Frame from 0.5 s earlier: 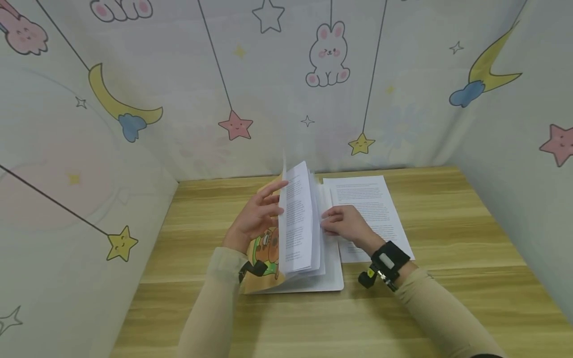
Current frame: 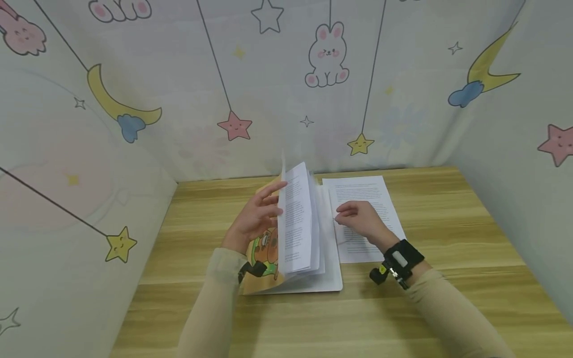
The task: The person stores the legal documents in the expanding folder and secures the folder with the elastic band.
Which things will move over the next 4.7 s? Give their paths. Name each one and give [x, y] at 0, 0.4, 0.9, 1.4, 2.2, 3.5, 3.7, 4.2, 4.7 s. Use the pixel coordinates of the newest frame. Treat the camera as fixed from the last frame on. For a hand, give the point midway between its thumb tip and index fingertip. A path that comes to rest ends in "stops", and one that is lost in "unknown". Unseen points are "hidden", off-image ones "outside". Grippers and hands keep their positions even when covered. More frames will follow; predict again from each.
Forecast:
right hand: [331, 215] [351, 213] [369, 211] [376, 215] [380, 217] [382, 221] [385, 219] [390, 218] [394, 220]

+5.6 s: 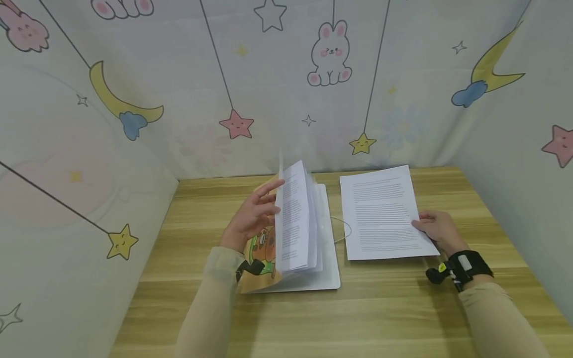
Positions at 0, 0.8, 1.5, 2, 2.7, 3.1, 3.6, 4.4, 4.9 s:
white printed document: [383, 214] [391, 209] [375, 211] [371, 212] [365, 218] [363, 219] [358, 223] [350, 221] [351, 223]
right hand: [408, 219] [416, 215] [399, 213] [396, 214] [389, 217] [388, 218] [382, 220] [373, 217] [373, 218]

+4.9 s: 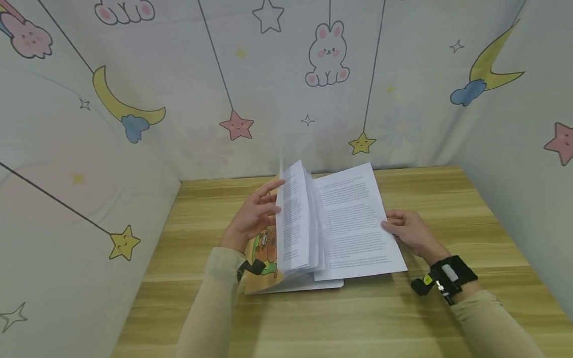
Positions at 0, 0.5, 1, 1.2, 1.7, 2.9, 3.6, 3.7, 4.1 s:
white printed document: [351, 223] [347, 222] [348, 220] [348, 218] [342, 221] [337, 224] [333, 226] stops
right hand: [373, 218] [371, 217] [374, 214] [374, 214] [368, 216] [357, 214] [346, 220] [345, 221] [341, 221]

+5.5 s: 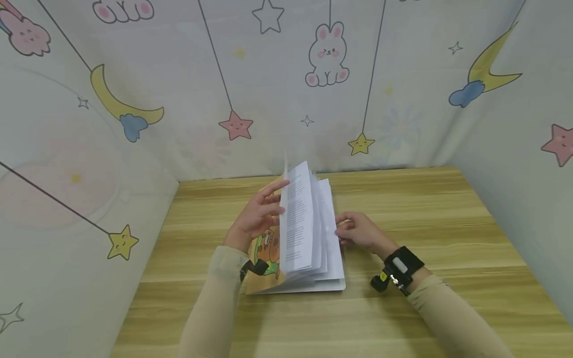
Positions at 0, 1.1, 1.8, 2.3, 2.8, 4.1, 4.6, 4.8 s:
left hand: [284, 194] [284, 195] [285, 195] [285, 195] [289, 197] [313, 209] [321, 215] [323, 217]
right hand: [330, 228] [325, 226] [321, 228] [320, 228] [325, 226] [347, 220] [350, 219] [352, 219]

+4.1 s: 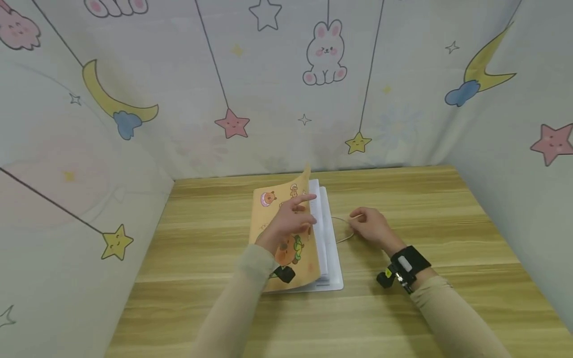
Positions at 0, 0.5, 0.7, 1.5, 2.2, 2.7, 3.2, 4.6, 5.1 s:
left hand: [310, 208] [318, 214] [320, 216] [322, 221] [312, 221] [287, 231] [287, 235] stops
right hand: [344, 218] [347, 217] [349, 218] [349, 220] [347, 220] [345, 224] [339, 224] [310, 230] [307, 230]

